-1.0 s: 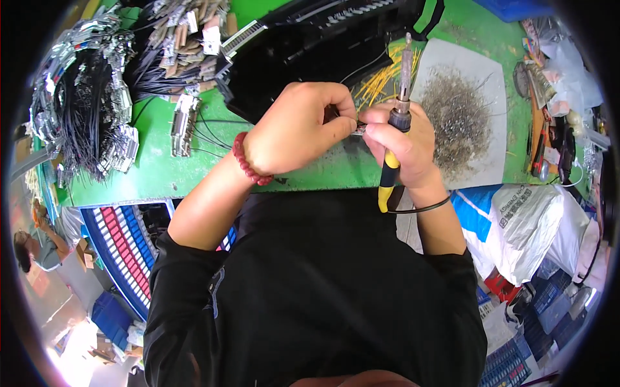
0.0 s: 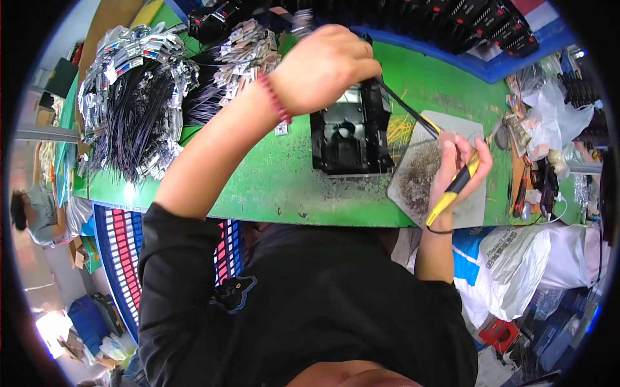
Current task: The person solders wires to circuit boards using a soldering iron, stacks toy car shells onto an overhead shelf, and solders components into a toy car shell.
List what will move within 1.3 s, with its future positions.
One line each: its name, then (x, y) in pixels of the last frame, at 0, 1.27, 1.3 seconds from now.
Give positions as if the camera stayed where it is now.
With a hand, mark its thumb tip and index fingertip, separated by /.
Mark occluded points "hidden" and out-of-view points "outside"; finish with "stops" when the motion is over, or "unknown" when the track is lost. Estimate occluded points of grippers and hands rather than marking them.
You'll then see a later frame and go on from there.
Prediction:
black toy car shell with wires: (349, 116) (158, 282) (163, 279)
yellow and black soldering iron: (465, 174) (390, 178) (382, 182)
left hand: (349, 79)/(366, 75) (140, 278)/(139, 277) (148, 281)/(146, 279)
right hand: (448, 145)/(476, 141) (357, 155)/(371, 134) (349, 158)/(363, 136)

